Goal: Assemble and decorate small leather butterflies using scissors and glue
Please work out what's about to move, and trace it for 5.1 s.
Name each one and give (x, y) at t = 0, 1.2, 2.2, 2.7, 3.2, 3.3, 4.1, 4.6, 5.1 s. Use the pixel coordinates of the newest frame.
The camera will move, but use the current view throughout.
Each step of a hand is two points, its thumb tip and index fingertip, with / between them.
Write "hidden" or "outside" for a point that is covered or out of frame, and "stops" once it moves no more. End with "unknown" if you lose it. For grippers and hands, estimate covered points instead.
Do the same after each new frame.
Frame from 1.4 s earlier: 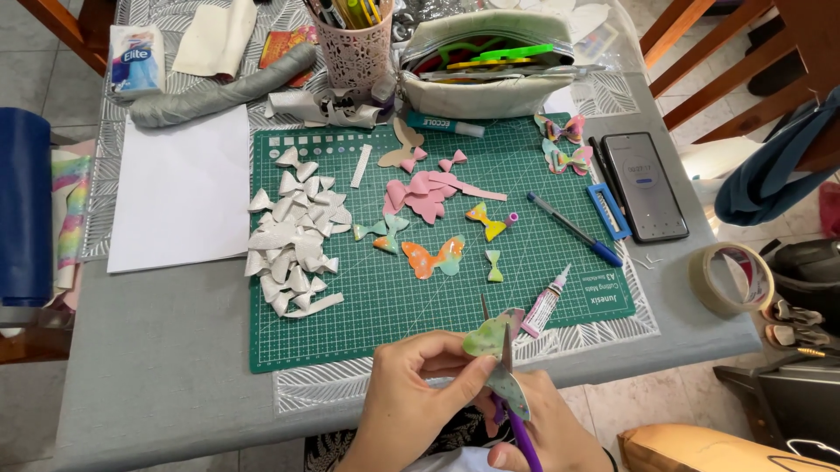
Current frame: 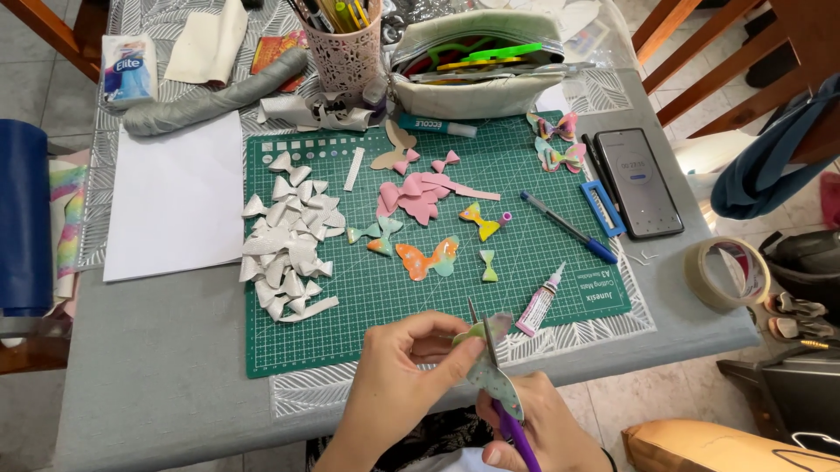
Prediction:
purple-handled scissors: (499, 387) (513, 379) (600, 366) (637, 304) (563, 272) stops
pastel green butterfly cutout: (486, 359) (508, 367) (469, 335) (431, 333) (422, 329) (421, 328) stops
small glue tube: (539, 303) (539, 303) (539, 303) (539, 303) (539, 303) (539, 303) (539, 303) (539, 303) (520, 315)
left hand: (481, 347)/(476, 342) (500, 364)/(496, 369) (456, 342)/(447, 354) (425, 345)/(415, 366) (423, 359)/(416, 343) (428, 369)/(419, 350) (400, 392)/(392, 375) (457, 395)/(430, 330) (396, 387)/(377, 364)
right hand: (489, 450)/(499, 430) (498, 436)/(526, 322) (617, 407)/(582, 408) (662, 343)/(651, 302) (509, 304)/(508, 291) (460, 293)/(457, 289) (632, 269)/(640, 266) (650, 263)/(647, 256) (551, 314)/(526, 300)

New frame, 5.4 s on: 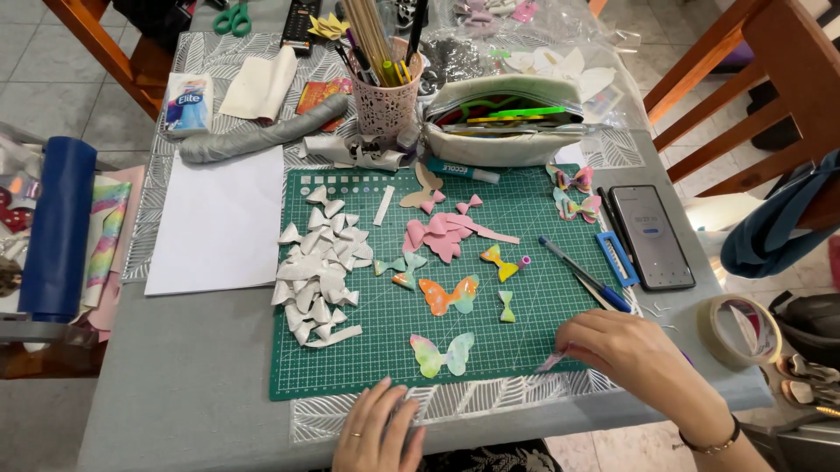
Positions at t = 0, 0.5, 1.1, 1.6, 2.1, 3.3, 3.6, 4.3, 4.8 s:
small glue tube: (554, 358) (507, 324) (472, 327) (466, 331) (467, 331) (475, 336) (545, 313) (578, 312) (578, 312)
left hand: (424, 428)/(415, 402) (495, 422)/(464, 356) (487, 414)/(460, 357) (484, 413)/(460, 359) (483, 414)/(465, 361) (483, 412)/(466, 362) (488, 418)/(472, 362) (428, 292)/(391, 278) (418, 287)/(398, 272)
right hand: (561, 354)/(568, 353) (506, 327)/(492, 325) (475, 340)/(470, 338) (470, 343)/(467, 340) (471, 343)/(467, 343) (474, 344)/(470, 341) (551, 327)/(549, 308) (595, 320)/(598, 304) (583, 322)/(580, 315)

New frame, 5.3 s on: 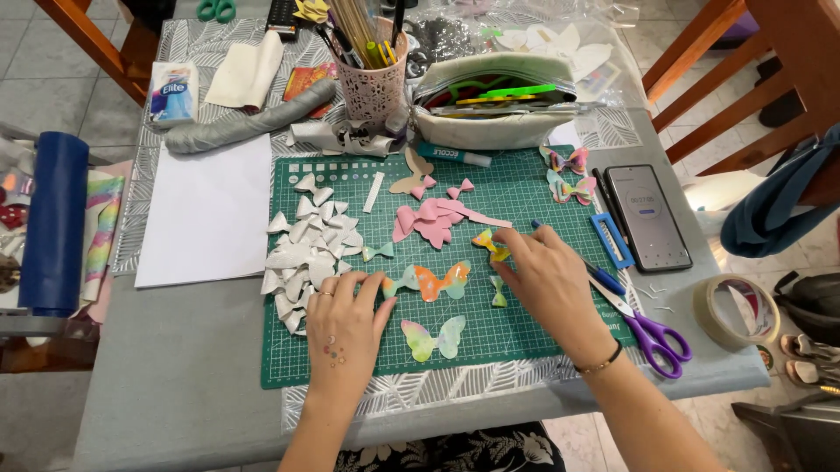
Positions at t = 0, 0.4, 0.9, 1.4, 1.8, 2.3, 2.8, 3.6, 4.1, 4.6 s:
yellow leather bow: (491, 245) (481, 252) (439, 333) (439, 341) (437, 343) (434, 342) stops
left hand: (391, 300)/(381, 279) (391, 302)/(383, 271) (446, 360)/(435, 319) (432, 355)/(432, 329) (429, 360)/(429, 342) (423, 356)/(424, 344) (423, 358)/(423, 348) (421, 358)/(423, 348) (421, 359)/(423, 352) (427, 378)/(433, 344)
right hand: (495, 264)/(500, 243) (484, 258)/(488, 242) (452, 326)/(462, 335) (452, 353)/(453, 340) (454, 356)/(446, 342) (450, 355)/(441, 342) (450, 356)/(441, 343) (451, 357)/(440, 344) (452, 360)/(440, 345) (451, 368)/(433, 345)

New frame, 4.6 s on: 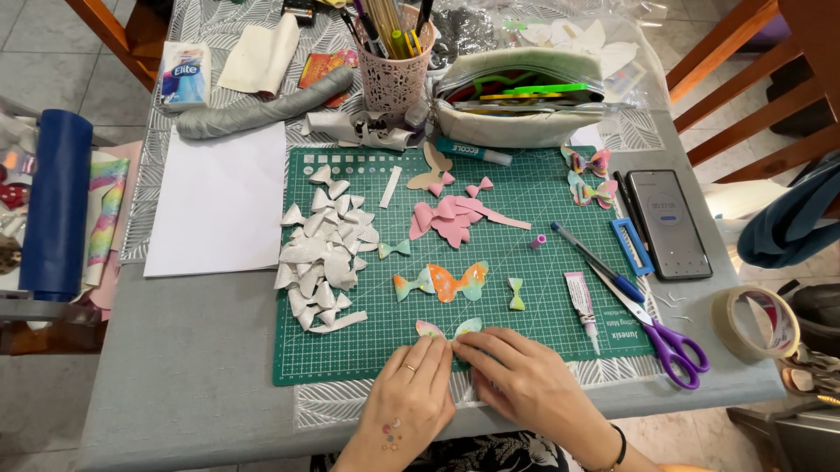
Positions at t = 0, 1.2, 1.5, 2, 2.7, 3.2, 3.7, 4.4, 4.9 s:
small glue tube: (581, 304) (581, 304) (581, 304) (580, 300) (622, 319) (556, 311) (529, 317) (516, 310) (492, 325)
left hand: (445, 378)/(452, 344) (437, 386)/(452, 344) (423, 391)/(440, 346) (464, 379)/(456, 341) (441, 379)/(439, 344) (429, 389)/(427, 365) (463, 406)/(447, 359) (507, 411)/(466, 342) (504, 408)/(465, 343)
right hand: (471, 369)/(454, 345) (474, 376)/(457, 345) (481, 370)/(461, 345) (576, 305)/(604, 291) (625, 320)/(620, 318) (561, 307)/(549, 305) (522, 319)/(509, 314) (509, 315)/(498, 306) (474, 332)/(466, 325)

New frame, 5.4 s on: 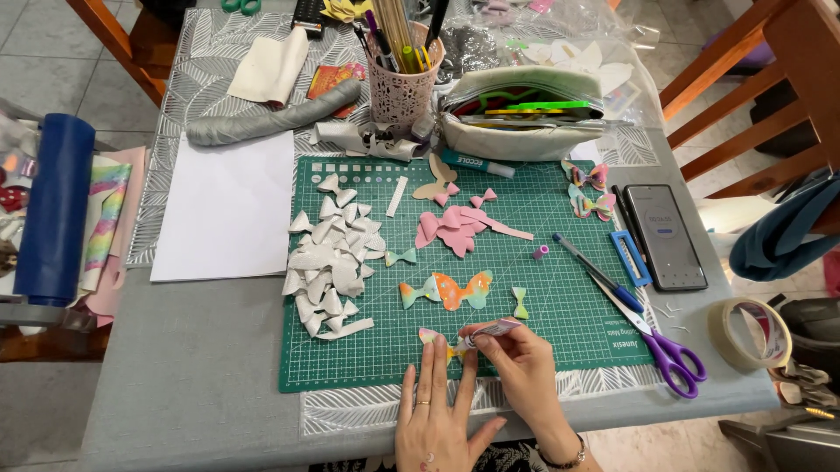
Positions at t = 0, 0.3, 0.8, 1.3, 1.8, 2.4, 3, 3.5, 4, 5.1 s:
small glue tube: (491, 333) (487, 334) (487, 336) (492, 337) (587, 302) stops
small mint green bow: (400, 256) (400, 256) (400, 256) (400, 256) (400, 256) (408, 254) (464, 310) (461, 343) stops
left hand: (507, 414)/(472, 349) (507, 413)/(472, 349) (504, 412)/(472, 350) (505, 412)/(474, 349) (482, 380)/(452, 329) (384, 255)/(395, 258) (466, 321)/(468, 320) (459, 360)/(460, 340) (450, 355)/(453, 342) (449, 360)/(455, 345)
right hand: (479, 337)/(473, 335) (477, 338)/(470, 335) (479, 339)/(470, 336) (483, 340)/(475, 335) (588, 307)/(599, 282) (617, 317)/(621, 301) (488, 347)/(480, 327) (476, 361)/(478, 349) (471, 362)/(468, 350) (471, 361)/(466, 350)

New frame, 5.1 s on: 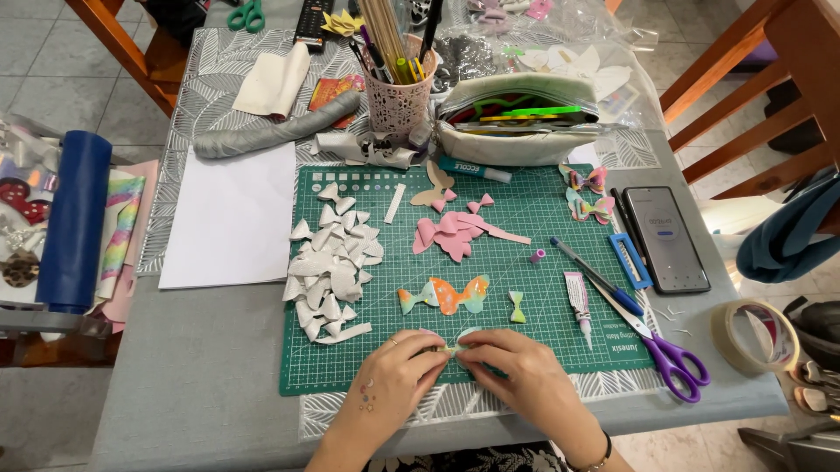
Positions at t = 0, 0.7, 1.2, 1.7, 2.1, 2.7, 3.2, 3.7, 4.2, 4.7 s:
pastel green butterfly cutout: (450, 349) (450, 349) (450, 349) (450, 349) (450, 349) (450, 349) (450, 348) (445, 353) (452, 369) (471, 394)
yellow leather bow: hidden hidden hidden hidden hidden hidden (448, 354) (444, 358) (452, 375) (468, 399)
small mint green bow: (451, 350) (450, 350) (450, 351) (451, 350) (451, 350) (451, 351) (450, 352) (448, 354) (455, 370) (474, 395)
left hand: (444, 367)/(450, 351) (445, 374)/(449, 349) (441, 381)/(450, 354) (436, 387)/(449, 357) (436, 385)/(450, 357) (433, 391)/(449, 357) (423, 386)/(445, 359) (412, 385)/(418, 357) (405, 377)/(412, 351) (401, 377)/(408, 353)
right hand: (466, 367)/(460, 356) (463, 369)/(451, 351) (465, 374)/(452, 353) (464, 372)/(455, 356) (462, 372)/(455, 356) (464, 371)/(456, 356) (472, 373)/(460, 356) (460, 373)/(456, 343) (459, 386)/(459, 359) (472, 417)/(478, 390)

